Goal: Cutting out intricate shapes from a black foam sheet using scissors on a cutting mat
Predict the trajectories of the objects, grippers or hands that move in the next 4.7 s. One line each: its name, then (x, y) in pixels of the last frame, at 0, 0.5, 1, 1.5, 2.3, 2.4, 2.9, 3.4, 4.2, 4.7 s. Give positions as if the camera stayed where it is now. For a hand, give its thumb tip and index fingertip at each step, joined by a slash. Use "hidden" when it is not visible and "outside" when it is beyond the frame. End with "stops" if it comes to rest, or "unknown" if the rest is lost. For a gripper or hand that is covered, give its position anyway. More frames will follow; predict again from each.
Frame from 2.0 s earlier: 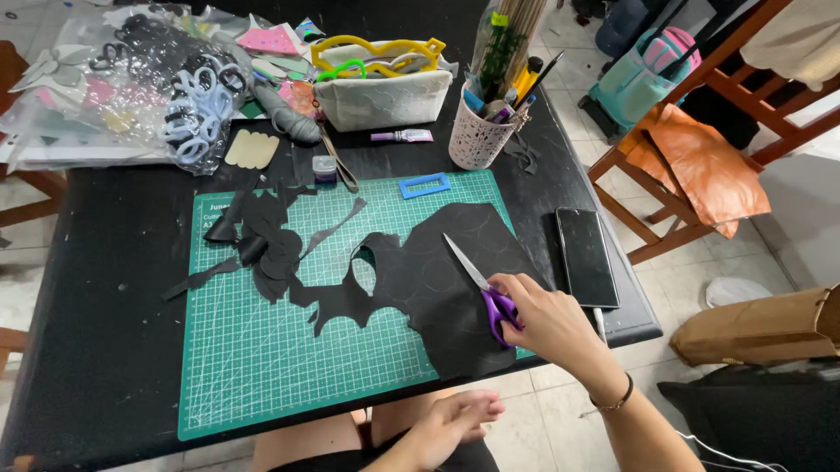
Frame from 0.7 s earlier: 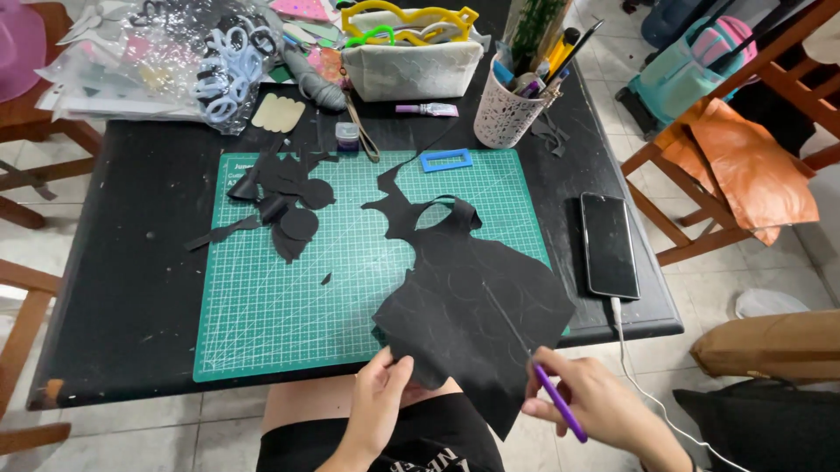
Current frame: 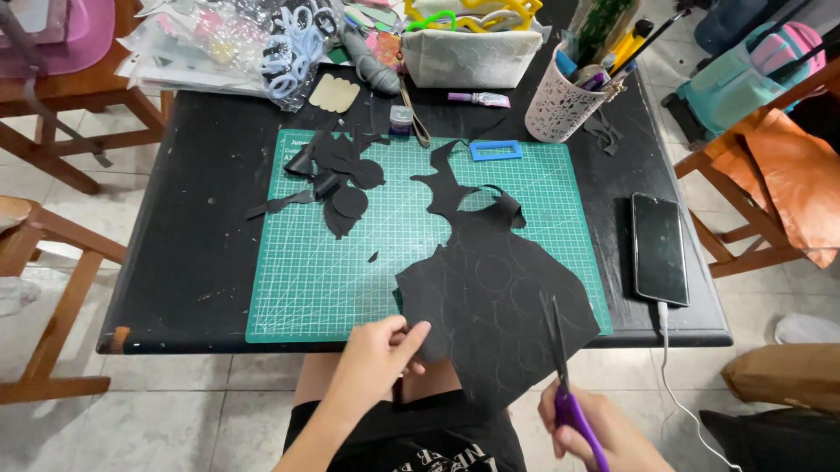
purple-handled scissors: (564, 388) (363, 240) (408, 237) (667, 125) (501, 455) (489, 443) (455, 420) (447, 417) stops
large black foam sheet with traced outlines: (493, 304) (485, 309) (479, 317) (484, 308) (492, 314) (493, 316) (488, 322) stops
left hand: (428, 329)/(401, 356) (425, 343)/(394, 363) (416, 363)/(419, 366) (425, 364)/(404, 385) (442, 368)/(406, 389) (443, 371)/(416, 391) (439, 379)/(439, 386) (437, 380)/(431, 392) (427, 374)/(414, 399) (425, 375)/(421, 394)
right hand: (553, 429)/(549, 430) (373, 255)/(376, 240) (419, 258)/(420, 250) (632, 147)/(634, 142) outside outside (448, 461)/(450, 461) (438, 456)/(439, 457) (439, 454)/(440, 452) (443, 451)/(451, 456)

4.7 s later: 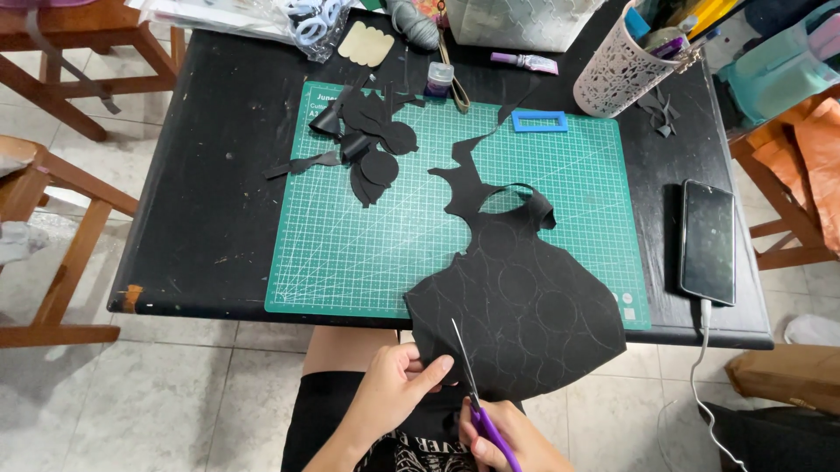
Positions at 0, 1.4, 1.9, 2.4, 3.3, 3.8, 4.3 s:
purple-handled scissors: (476, 403) (481, 388) (491, 387) (486, 379) (487, 378) (480, 396) (482, 402)
left hand: (451, 358)/(445, 377) (447, 359)/(411, 386) (442, 357)/(406, 384) (442, 358)/(436, 385) (442, 357)/(435, 383) (447, 355)/(443, 379) (453, 359)/(447, 382)
right hand: (474, 443)/(475, 443) (492, 428)/(491, 425) (498, 427)/(508, 420) (498, 421)/(511, 414) (497, 423)/(516, 411) (466, 430)/(474, 434) (456, 431)/(465, 437)

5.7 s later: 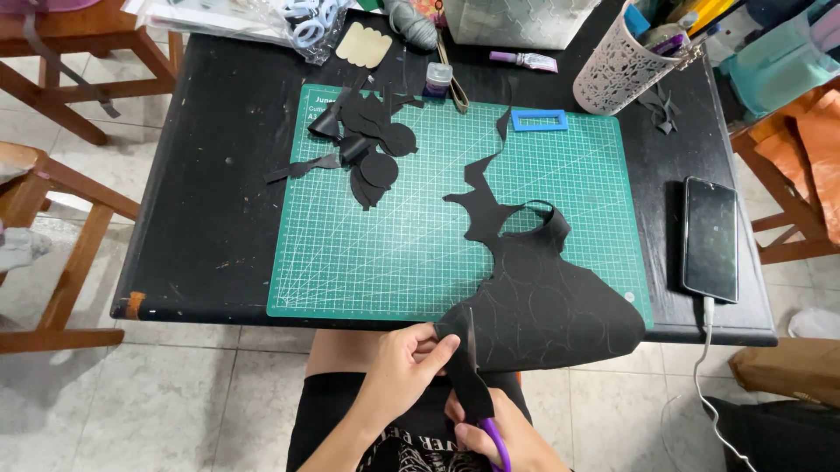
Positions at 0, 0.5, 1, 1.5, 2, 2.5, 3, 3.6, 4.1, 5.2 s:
purple-handled scissors: (482, 401) (480, 400) (479, 396) (485, 395) (492, 391) (491, 379) (492, 371) (505, 279) (505, 240) (530, 295)
large black foam sheet with traced outlines: (541, 305) (544, 306) (543, 304) (544, 303) (544, 303) (545, 301) (545, 296) (545, 252) (558, 229) (562, 234)
small black foam piece: hidden hidden hidden hidden hidden hidden hidden hidden (466, 256) (448, 229)
left hand: (459, 338)/(442, 365) (460, 343)/(458, 360) (458, 342)/(461, 355) (459, 348)/(457, 365) (458, 347)/(453, 368) (459, 349)/(448, 374) (456, 347)/(432, 373) (463, 249)/(428, 271) (460, 237)/(415, 244) (482, 236)/(470, 255)
right hand: (450, 427)/(463, 425) (448, 428)/(453, 417) (446, 425)/(456, 421) (452, 422)/(465, 422) (460, 418)/(469, 433) (471, 411)/(476, 418) (479, 407)/(499, 415) (484, 308)/(510, 326) (491, 265)/(508, 280) (522, 337)/(512, 328)

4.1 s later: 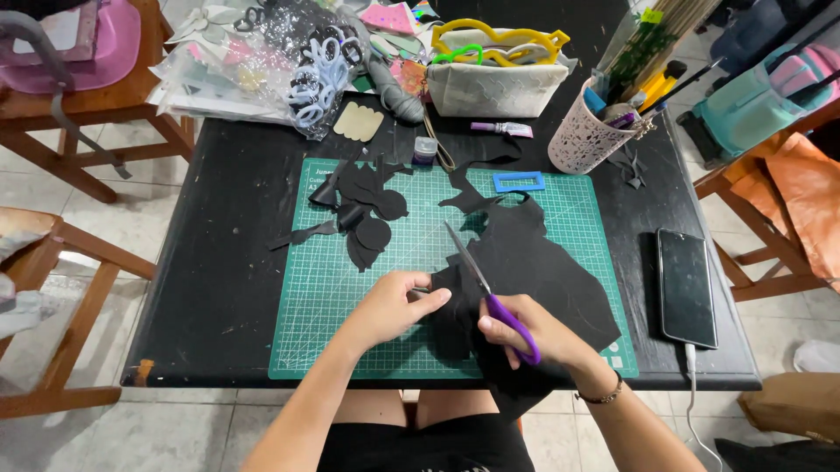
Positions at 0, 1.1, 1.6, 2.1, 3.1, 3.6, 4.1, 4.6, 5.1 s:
purple-handled scissors: (490, 296) (511, 350) (502, 359) (505, 364) (506, 365) (504, 363) (498, 364) (499, 362) (504, 357)
small black foam piece: (454, 312) (435, 289) (443, 296) (444, 301) (449, 314) (455, 331) (456, 333) (458, 329) (458, 314)
left hand: (449, 294)/(407, 302) (466, 296)/(456, 313) (477, 302)/(479, 310) (479, 304)/(481, 320) (485, 309)/(469, 327) (496, 320)/(484, 350) (497, 320)/(479, 350) (496, 316)/(483, 344) (494, 307)/(492, 313)
right hand: (477, 321)/(494, 334) (504, 393)/(498, 381) (488, 407)/(490, 389) (489, 408)/(500, 396) (493, 409)/(497, 399) (487, 404)/(484, 401) (475, 398)/(481, 396) (473, 390)/(479, 399) (479, 380)/(484, 387)

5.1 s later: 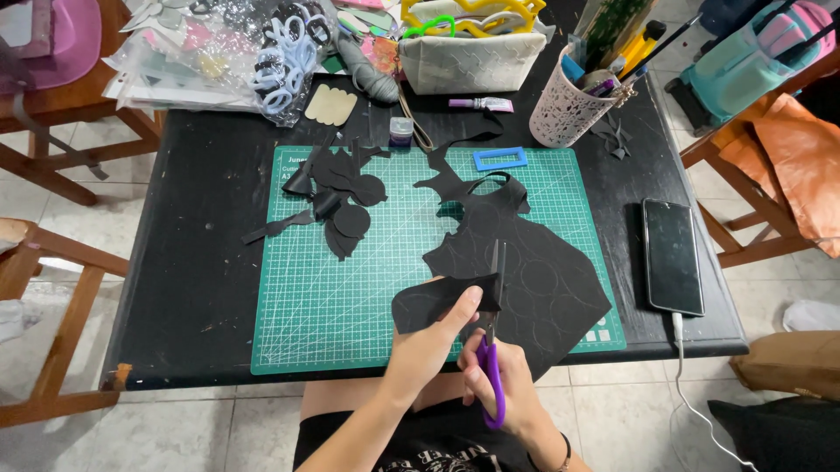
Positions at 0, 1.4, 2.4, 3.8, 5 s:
purple-handled scissors: (490, 341) (506, 344) (505, 347) (509, 356) (509, 360)
small black foam piece: (441, 300) (456, 249) (468, 260) (482, 281) (483, 291)
left hand: (477, 291)/(476, 298) (465, 281)/(452, 277) (468, 295)/(446, 248) (470, 323)/(466, 248) (477, 335)/(471, 261)
right hand: (464, 365)/(472, 372) (500, 385)/(495, 380) (503, 398)/(502, 386) (517, 415)/(512, 397) (509, 417)/(517, 397)

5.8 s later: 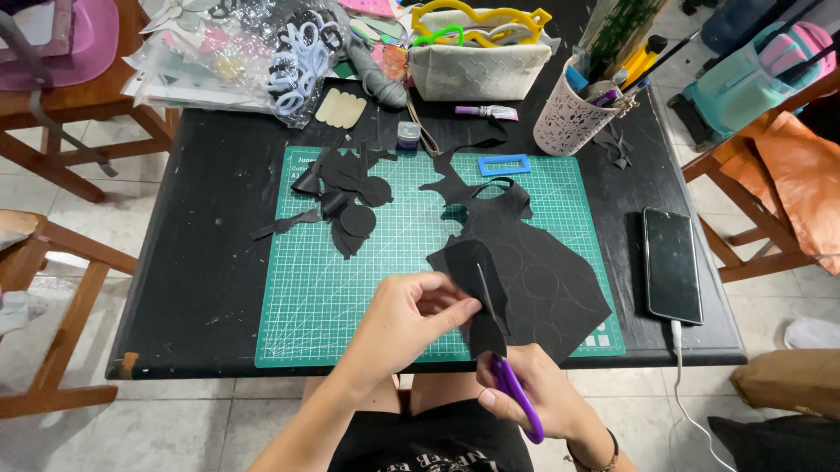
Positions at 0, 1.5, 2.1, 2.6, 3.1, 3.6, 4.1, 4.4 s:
left hand: (479, 307)/(479, 308) (483, 304)/(486, 309) (483, 305)/(472, 324) (480, 305)/(478, 318) (484, 305)/(474, 325) (482, 306)/(486, 311) stops
right hand: (476, 394)/(500, 393) (473, 391)/(497, 387) (466, 383)/(474, 390) (466, 381)/(478, 394) (470, 382)/(475, 380) (471, 383)/(478, 392) (479, 385)/(486, 389) (482, 387)/(493, 397)

